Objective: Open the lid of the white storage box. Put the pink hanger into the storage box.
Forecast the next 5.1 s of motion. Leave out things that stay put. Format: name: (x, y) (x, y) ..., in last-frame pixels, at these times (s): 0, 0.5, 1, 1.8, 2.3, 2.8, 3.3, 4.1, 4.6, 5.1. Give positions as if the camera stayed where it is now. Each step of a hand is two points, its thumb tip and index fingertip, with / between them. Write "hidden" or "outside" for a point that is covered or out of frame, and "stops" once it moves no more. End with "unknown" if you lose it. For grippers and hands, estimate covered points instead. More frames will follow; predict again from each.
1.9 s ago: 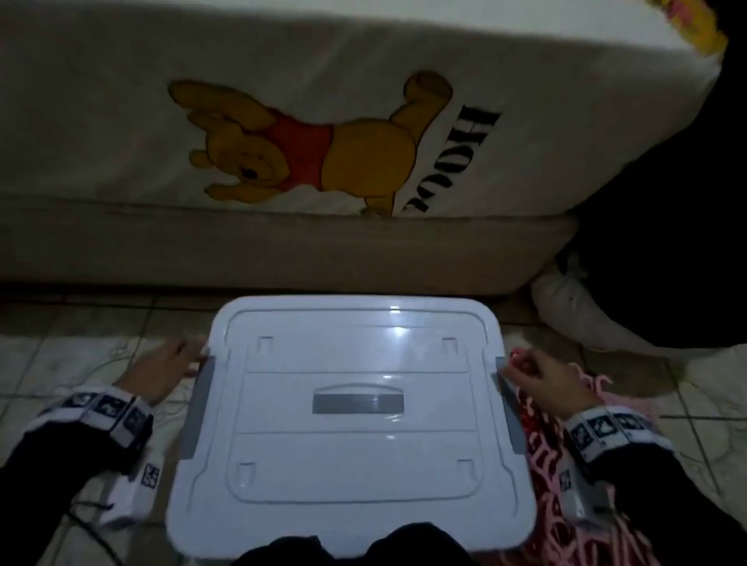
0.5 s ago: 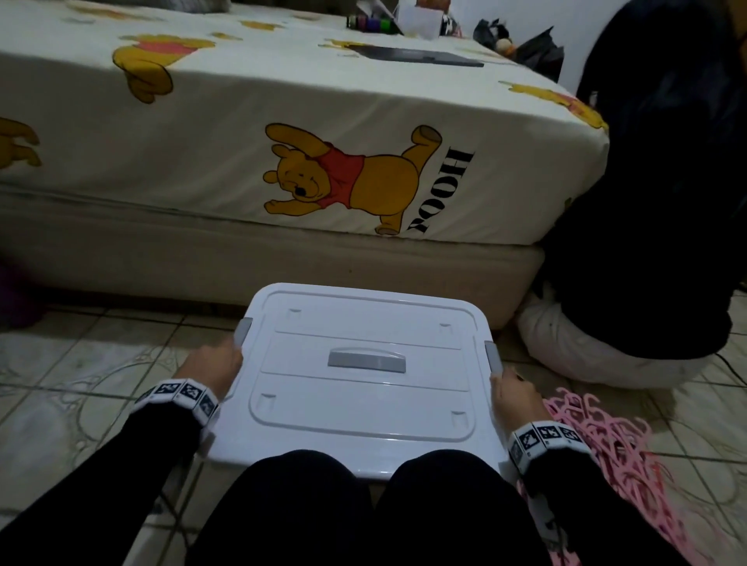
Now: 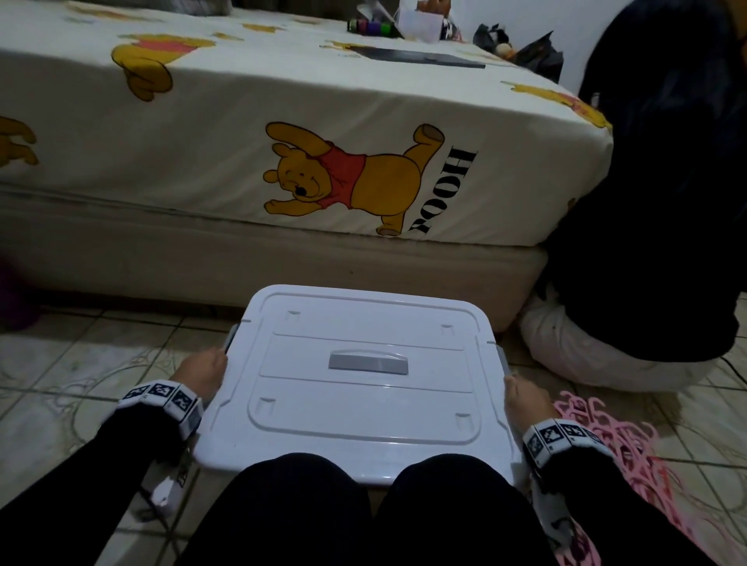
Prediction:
white storage box lid: (366, 373) (367, 371) (370, 338) (373, 294) (369, 305) (358, 300) (353, 294) stops
bunch of pink hangers: (619, 461) (619, 461) (619, 461) (619, 461) (619, 461) (619, 461) (619, 461) (610, 510) (590, 518) (601, 519)
left hand: (216, 359)/(213, 368) (204, 368)/(194, 397) (208, 350)/(198, 365) (258, 245)/(250, 273) (267, 260)/(262, 291) (259, 257)/(244, 279) (442, 197)/(428, 212) (582, 449)/(554, 443) unknown
right hand: (513, 376)/(508, 395) (522, 383)/(537, 404) (529, 366)/(539, 388) (490, 262)/(483, 304) (476, 280)/(482, 308) (472, 284)/(475, 311) (618, 362)/(638, 360) (664, 536)/(714, 554) (643, 542)/(724, 561) (654, 547)/outside

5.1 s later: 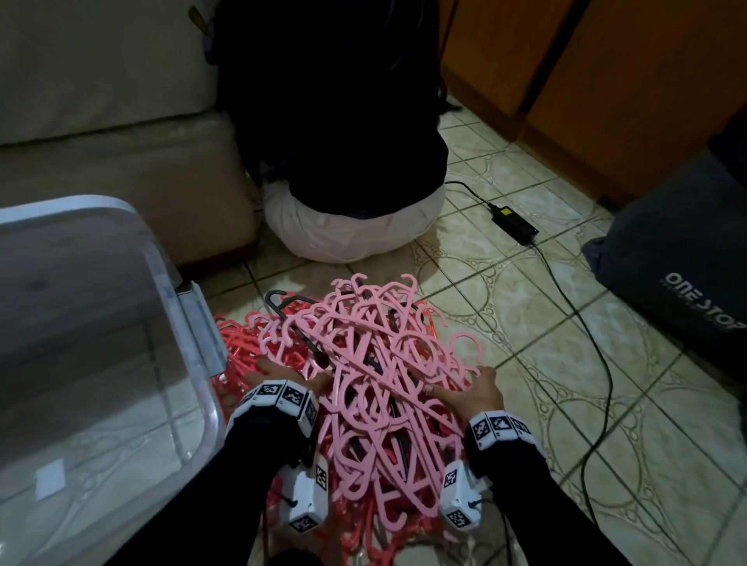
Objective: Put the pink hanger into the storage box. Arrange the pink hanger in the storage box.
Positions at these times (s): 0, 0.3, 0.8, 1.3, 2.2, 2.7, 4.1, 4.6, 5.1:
bunch of pink hangers: (379, 391) (394, 389) (387, 387) (388, 378) (422, 268) (39, 88) outside outside outside
pink plastic hanger: hidden hidden hidden hidden hidden (94, 441) outside stops
left hand: (326, 374)/(260, 370) (341, 376)/(292, 387) (331, 375)/(294, 381) (336, 364)/(293, 367) (352, 262)/(293, 264) outside outside outside outside
right hand: (423, 387)/(474, 374) (443, 382)/(477, 375) (427, 398)/(463, 368) (431, 400)/(454, 374) (510, 276)/(520, 273) (219, 46)/(244, 50) unknown

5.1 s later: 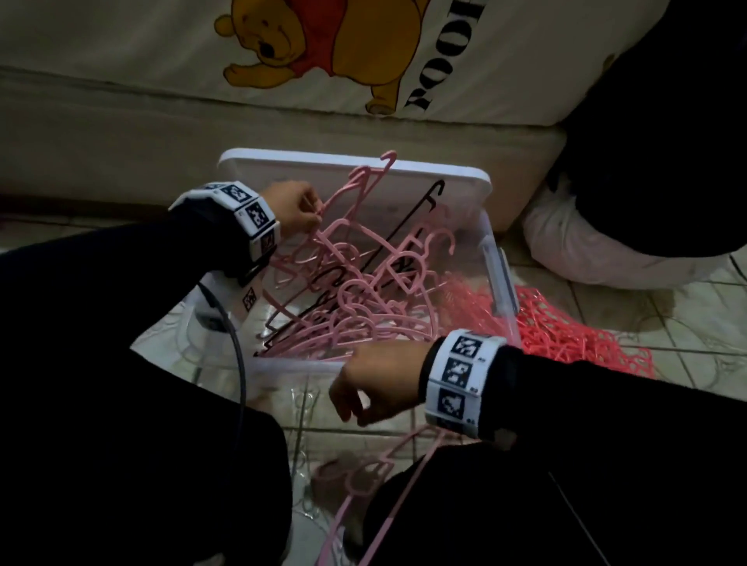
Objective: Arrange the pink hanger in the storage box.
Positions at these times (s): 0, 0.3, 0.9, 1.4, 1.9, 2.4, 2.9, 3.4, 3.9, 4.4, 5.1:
pink plastic hanger: (371, 490) (371, 490) (354, 453) (398, 239) (421, 230) (384, 253) (404, 184) (364, 143) (327, 122) (351, 135) (287, 57)
pink plastic hanger: hidden hidden hidden hidden hidden hidden hidden hidden hidden (393, 262) (385, 205)
left hand: (318, 218)/(315, 210) (316, 217)/(312, 210) (312, 222)/(309, 215) (306, 220)/(303, 212) (306, 185)/(299, 177) (300, 186)/(305, 183) (281, 114)/(295, 136) (324, 104)/(329, 109) (317, 90)/(329, 94) (345, 106)/(356, 112) (251, 18)/(266, 18)
right hand: (360, 414)/(344, 415) (369, 428)/(354, 431) (385, 415)/(375, 427) (452, 216)/(434, 215) (461, 226)/(452, 223) (410, 257)/(407, 257) (455, 192)/(449, 190) (424, 165)/(418, 163) (387, 261)/(385, 259) (363, 291)/(362, 291) (474, 150)/(470, 151)

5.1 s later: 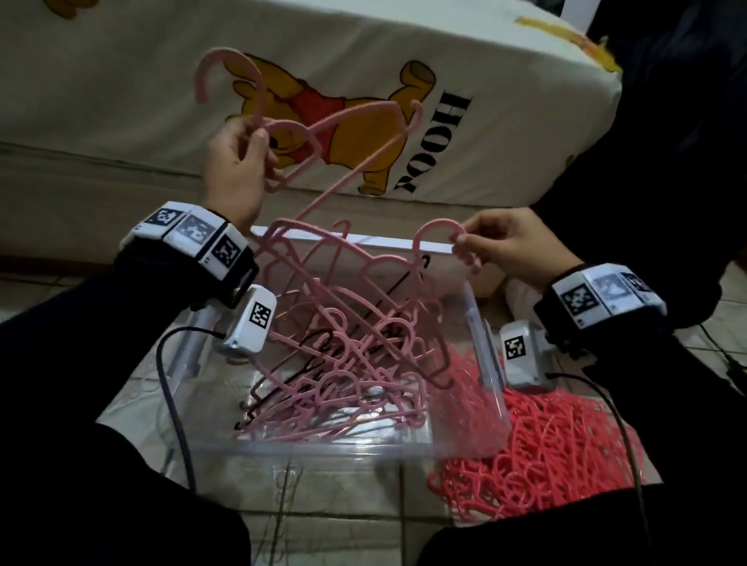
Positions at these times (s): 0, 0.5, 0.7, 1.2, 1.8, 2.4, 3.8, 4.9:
pink plastic hanger: (292, 169) (265, 158) (284, 174) (318, 191) (356, 210) (390, 258) (323, 230) (322, 209)
pink plastic hanger: (376, 286) (390, 233) (389, 229) (398, 230) (436, 283) (398, 262) (326, 232) (325, 212)
pink plastic hanger: hidden hidden hidden hidden hidden hidden (330, 323) (349, 321)
left hand: (261, 130)/(274, 130) (236, 119)/(249, 120) (262, 136)/(274, 134) (301, 168)/(319, 146) (340, 190)/(357, 170) (390, 238)/(394, 224) (303, 203)/(293, 202) (302, 193)/(288, 206)
right hand: (457, 241)/(453, 241) (489, 199)/(497, 171) (464, 178)/(463, 140) (480, 134)/(474, 102) (489, 173)/(490, 159) (402, 185)/(419, 166) (348, 347)/(344, 332) (377, 256)/(375, 256)

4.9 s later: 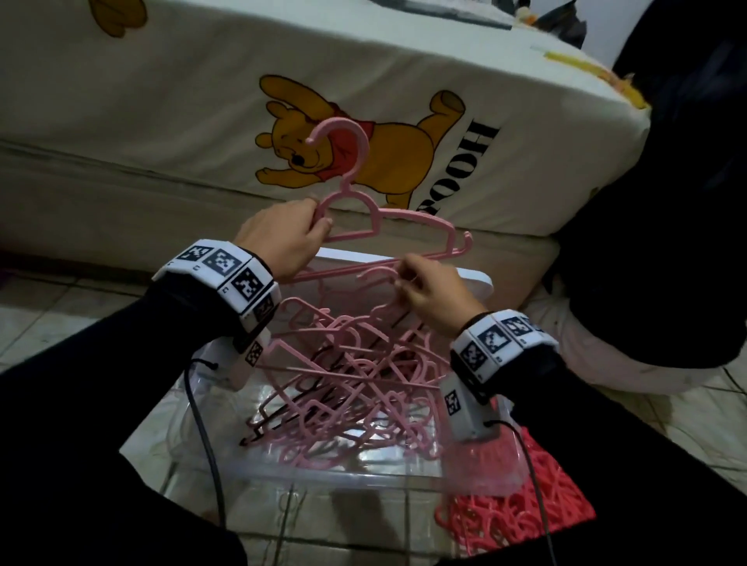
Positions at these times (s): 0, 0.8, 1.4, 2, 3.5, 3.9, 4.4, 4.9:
pink plastic hanger: (348, 231) (358, 268) (349, 249) (347, 245) (317, 206) (304, 169) (331, 181) (403, 236)
pink plastic hanger: (350, 233) (360, 271) (352, 251) (349, 247) (319, 208) (306, 171) (334, 183) (406, 238)
pink plastic hanger: hidden hidden (394, 366) (400, 369) (408, 311) (446, 259) (438, 281) (416, 245)
left hand: (329, 214)/(314, 226) (350, 238)/(331, 248) (338, 225)/(325, 220) (335, 224)/(322, 229) (300, 189)/(290, 191) (278, 165)/(275, 175) (313, 180)/(305, 189) (407, 244)/(384, 241)
right hand: (400, 281)/(397, 280) (420, 240)/(427, 242) (399, 362)/(395, 356) (410, 369)/(422, 362) (444, 296)/(445, 299) (483, 259)/(475, 245) (418, 278)/(428, 271) (399, 243)/(403, 242)

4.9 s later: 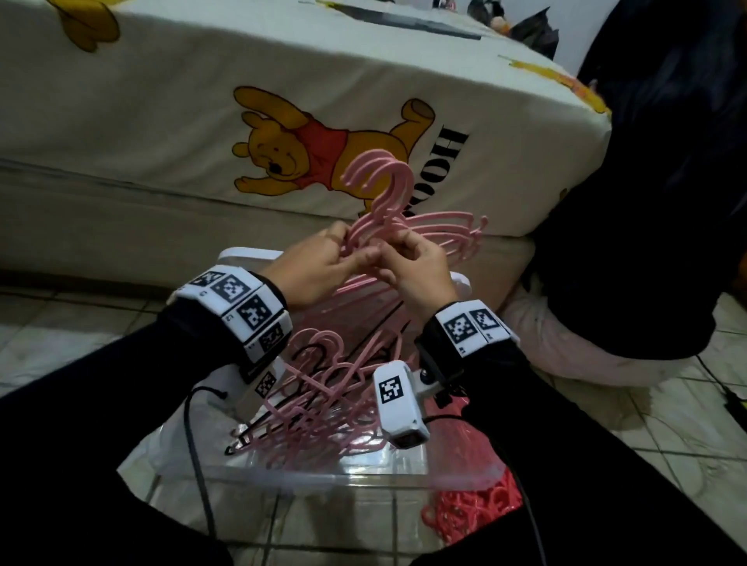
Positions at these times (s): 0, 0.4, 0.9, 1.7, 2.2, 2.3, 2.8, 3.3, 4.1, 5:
pink plastic hanger: (376, 239) (355, 250) (347, 254) (328, 239) (330, 245) (338, 250) (361, 267) (350, 272) (311, 248) (339, 232)
pink plastic hanger: (378, 242) (357, 252) (349, 255) (330, 241) (332, 247) (340, 253) (362, 269) (352, 274) (312, 250) (340, 234)
pink plastic hanger: (388, 247) (358, 255) (349, 258) (330, 244) (332, 250) (340, 255) (362, 272) (352, 275) (312, 252) (340, 236)
pink plastic hanger: hidden hidden (360, 398) (370, 375) (363, 279) (365, 273) (365, 274) (353, 277) (314, 254) (342, 239)
pink plastic hanger: hidden hidden hidden hidden (313, 404) (313, 404) (313, 404) (313, 404) (288, 397) (305, 406)
left hand: (378, 246)/(358, 245) (343, 237)/(329, 241) (334, 235)/(321, 236) (311, 213)/(295, 219) (315, 228)/(310, 239) (329, 234)/(317, 248) (342, 266)/(333, 267) (332, 260)/(323, 256) (297, 234)/(287, 214) (329, 222)/(311, 222)
right hand: (372, 246)/(375, 245) (404, 319)/(405, 323) (378, 383)/(369, 375) (380, 349)/(375, 345) (405, 279)/(405, 273) (406, 272)/(407, 265) (398, 269)/(407, 256) (404, 274)/(389, 263) (289, 420)/(293, 417) (286, 406)/(287, 408)

